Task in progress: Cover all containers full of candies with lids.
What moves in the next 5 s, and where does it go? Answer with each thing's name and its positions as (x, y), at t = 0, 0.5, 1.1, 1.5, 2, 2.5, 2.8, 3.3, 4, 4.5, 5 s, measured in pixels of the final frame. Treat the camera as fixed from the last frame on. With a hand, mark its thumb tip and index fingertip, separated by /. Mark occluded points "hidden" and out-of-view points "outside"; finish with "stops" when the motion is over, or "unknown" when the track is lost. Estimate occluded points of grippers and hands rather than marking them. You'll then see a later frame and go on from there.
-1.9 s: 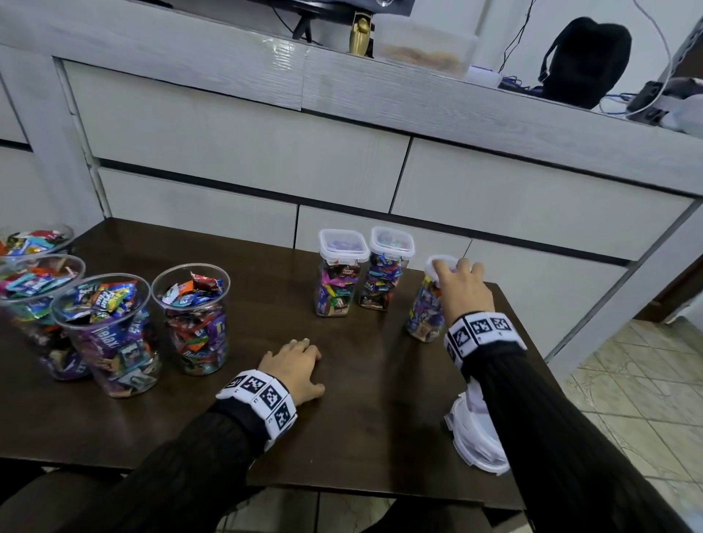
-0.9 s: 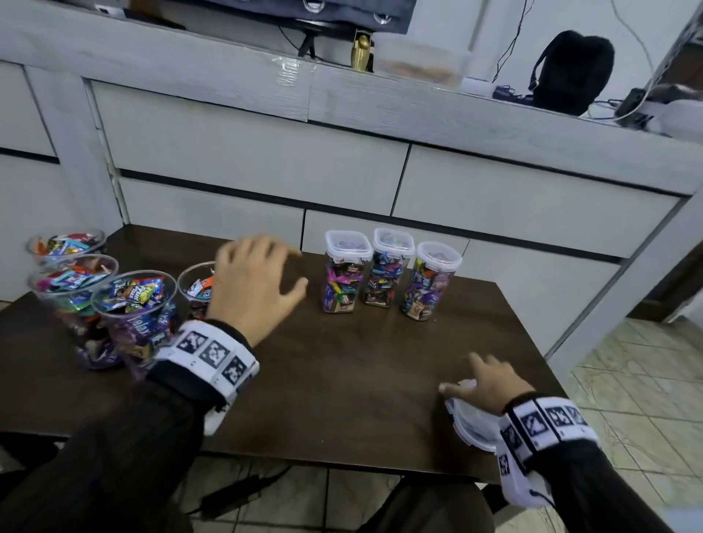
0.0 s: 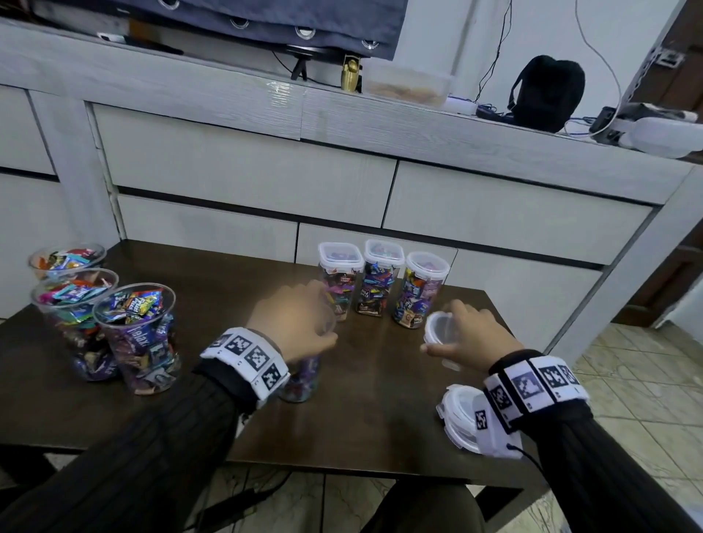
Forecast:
round clear candy container: (302, 360) (346, 365) (341, 368) (341, 365) (350, 364) (352, 364) (353, 361) (356, 363) (442, 322) (442, 302) (455, 301)
round translucent clip lid: (442, 335) (355, 317) (344, 330) (349, 331) (359, 330) (365, 331) (364, 329) (361, 323) (454, 294) (458, 274) (467, 277)
left hand: (338, 334)/(323, 285) (372, 367)/(329, 283) (351, 371)/(342, 310) (352, 374)/(345, 310) (372, 361)/(354, 300) (376, 365)/(359, 315) (369, 371)/(350, 299) (378, 359)/(343, 310) (325, 394)/(317, 359) (325, 395)/(315, 358) (305, 335)/(299, 318)
right hand: (418, 345)/(442, 313) (335, 339)/(344, 286) (340, 325)/(338, 301) (357, 316)/(342, 304) (384, 300)/(366, 303) (380, 306)/(365, 312) (366, 318)/(388, 319) (341, 328)/(364, 301) (451, 315)/(460, 287) (455, 297)/(462, 268) (433, 356)/(457, 341)

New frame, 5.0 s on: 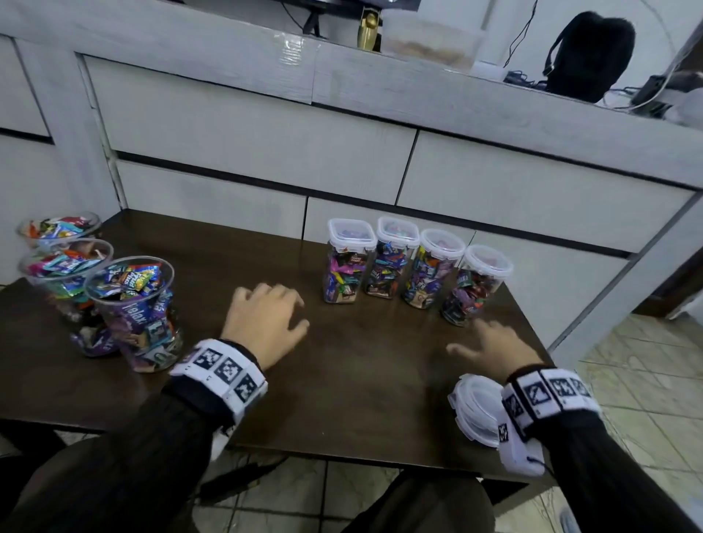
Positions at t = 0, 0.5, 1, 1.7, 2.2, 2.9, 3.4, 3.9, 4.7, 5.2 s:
round clear candy container: (138, 315) (146, 329) (221, 323) (361, 353) (351, 359) (357, 361) (354, 355) (353, 360) (370, 357) (369, 355)
round translucent clip lid: (482, 404) (471, 398) (470, 350) (411, 297) (355, 320) (367, 318) (362, 313) (362, 317) (373, 314) (375, 312)
left hand: (313, 318)/(306, 299) (198, 287)/(147, 245) (266, 301)/(250, 272) (377, 361)/(358, 269) (356, 369)/(354, 307) (391, 355)/(351, 270) (374, 348)/(351, 279) (383, 352)/(339, 297) (379, 346)/(365, 296) (386, 352)/(363, 289)
right hand: (448, 344)/(472, 329) (445, 392)/(469, 367) (448, 348)/(468, 328) (385, 308)/(400, 261) (344, 314)/(337, 283) (370, 283)/(358, 274) (394, 286)/(381, 279) (388, 295)/(408, 332) (362, 294)/(386, 294) (357, 307)/(384, 287)

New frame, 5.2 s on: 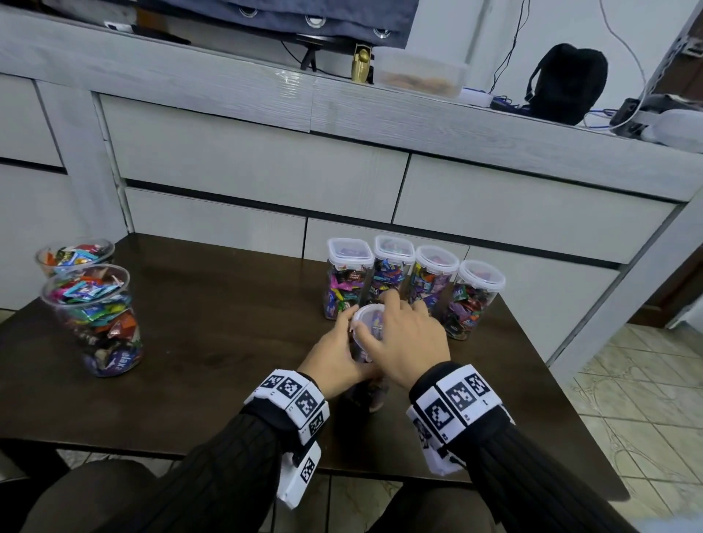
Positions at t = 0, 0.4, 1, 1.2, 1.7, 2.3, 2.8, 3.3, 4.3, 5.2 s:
round clear candy container: (368, 365) (409, 338) (420, 311) (432, 305) stops
round clear candy container: (98, 322) (98, 322) (98, 322) (98, 322) (98, 322) (140, 327) (317, 361) (350, 384) (356, 381) (357, 375)
round translucent clip lid: (373, 326) (414, 307) (434, 282) (442, 285) stops
round translucent clip lid: hidden hidden (481, 436) (478, 430) (471, 414) (451, 376) (379, 318) (356, 345) (362, 345) (366, 341)
left hand: (385, 364)/(362, 304) (362, 386)/(352, 350) (334, 384)/(327, 356) (306, 332)/(299, 311) (155, 286)/(69, 256) (165, 314)/(83, 282) (331, 366)/(317, 312) (363, 400)/(351, 329) (375, 380)/(360, 320) (375, 375)/(361, 312)
right hand: (356, 322)/(382, 302) (402, 325)/(418, 294) (424, 303)/(442, 269) (453, 305)/(476, 290) (446, 416)/(483, 391) (427, 381)/(467, 366) (357, 343)/(374, 288) (338, 370)/(345, 308) (378, 318)/(367, 315) (376, 311)/(382, 320)

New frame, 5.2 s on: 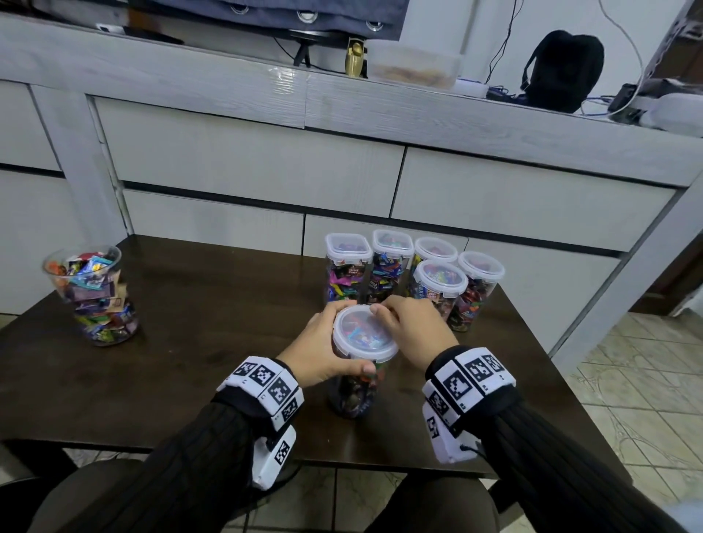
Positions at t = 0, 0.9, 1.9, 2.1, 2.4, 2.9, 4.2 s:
round clear candy container: (357, 368) (357, 362) (368, 302) (368, 300) (380, 288) stops
round clear candy container: (94, 296) (94, 296) (94, 296) (94, 296) (99, 295) (134, 304) (352, 367)
round translucent clip lid: (365, 334) (361, 326) (379, 269) (381, 270) (387, 272) stops
round translucent clip lid: (471, 424) (471, 424) (471, 424) (471, 424) (471, 424) (471, 423) (358, 324)
left hand: (374, 367)/(360, 306) (376, 367)/(351, 308) (269, 371)/(259, 348) (203, 299)/(183, 277) (122, 266)/(27, 239) (153, 294)/(101, 268) (371, 381)/(351, 315)
right hand: (374, 304)/(381, 314) (345, 349)/(359, 307) (364, 287)/(375, 262) (363, 288)/(373, 262) (383, 282)/(393, 261) (433, 381)/(466, 368) (334, 345)/(337, 293)

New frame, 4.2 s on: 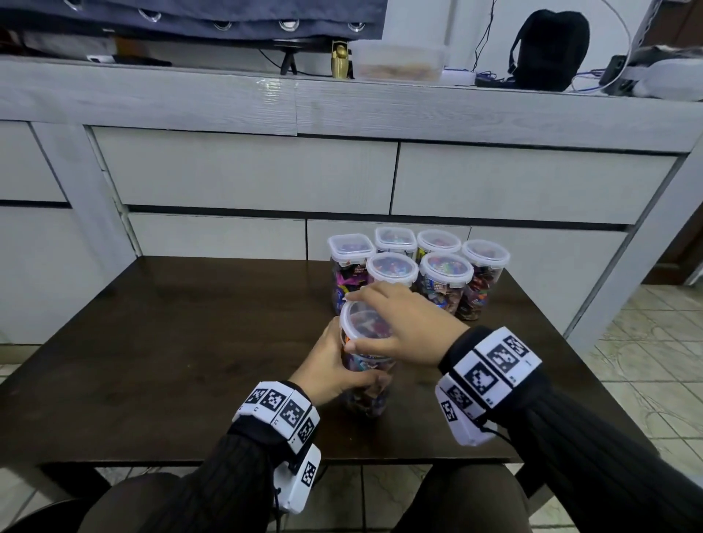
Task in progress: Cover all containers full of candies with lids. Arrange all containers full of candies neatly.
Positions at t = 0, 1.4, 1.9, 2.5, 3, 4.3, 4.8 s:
round clear candy container: (391, 278) (391, 278) (391, 278) (391, 278) (391, 278) (382, 300) (284, 303)
round clear candy container: (367, 365) (369, 367) (372, 372) (372, 372) (371, 372) (306, 358) (206, 299)
round translucent clip lid: (392, 267) (392, 267) (392, 267) (392, 267) (392, 267) (384, 271) (284, 276)
round translucent clip lid: (368, 322) (371, 329) (374, 337) (372, 339) (373, 339) (308, 322) (201, 267)
left hand: (386, 376)/(360, 314) (384, 368)/(367, 309) (391, 383)/(373, 322) (395, 384)/(375, 329) (373, 376)/(364, 319) (321, 357)/(329, 296) (214, 298)/(220, 253)
right hand: (346, 345)/(344, 294) (363, 335)/(364, 297) (369, 317)/(362, 302) (368, 310)/(382, 317) (367, 306)/(381, 310) (385, 298)/(391, 259) (288, 306)/(282, 264)

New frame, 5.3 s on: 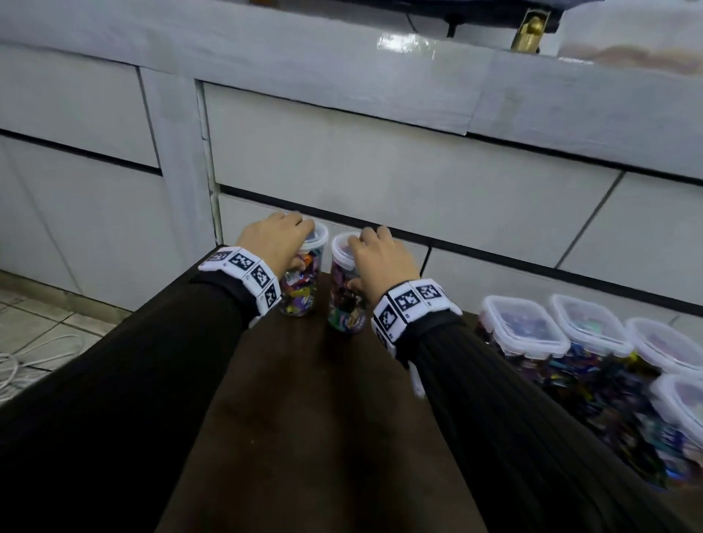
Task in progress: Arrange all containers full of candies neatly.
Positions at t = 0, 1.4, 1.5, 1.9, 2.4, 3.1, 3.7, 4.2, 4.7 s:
square lidded candy container with pink and green wrappers: (521, 349) (528, 370) (529, 368) (488, 351) (417, 305) (399, 270) (415, 276) stops
square lidded candy container with blue wrappers: (582, 352) (582, 352) (582, 352) (580, 363) (472, 322) (447, 282) (490, 289) stops
round lidded candy container: (648, 363) (648, 363) (648, 363) (648, 363) (648, 363) (648, 363) (648, 363) (644, 356) (632, 379)
round clear candy container: (670, 434) (670, 434) (670, 434) (670, 434) (670, 434) (670, 434) (670, 434) (693, 473) (588, 414)
round clear candy container: (348, 286) (372, 262) stops
round clear candy container: (301, 270) (321, 249) stops
round translucent clip lid: (683, 404) (683, 404) (683, 404) (683, 404) (683, 404) (683, 404) hidden hidden (598, 361)
round translucent clip lid: (350, 248) (371, 227) stops
round translucent clip lid: (308, 233) (323, 213) stops
left hand: (300, 265)/(303, 232) (557, 389)/(538, 325) (530, 376)/(536, 319) (460, 332)/(509, 297) (400, 279)/(429, 255) (383, 250)/(402, 232) (622, 361)/(612, 328) outside (572, 383)/(646, 373)
right hand: (356, 272)/(354, 241) (617, 356)/(612, 318) (613, 356)/(608, 324) (576, 326)/(561, 306) (474, 289)/(472, 277) (451, 274)/(441, 245) (641, 308)/(615, 291) (681, 355)/(672, 332) (658, 377)/(624, 321)

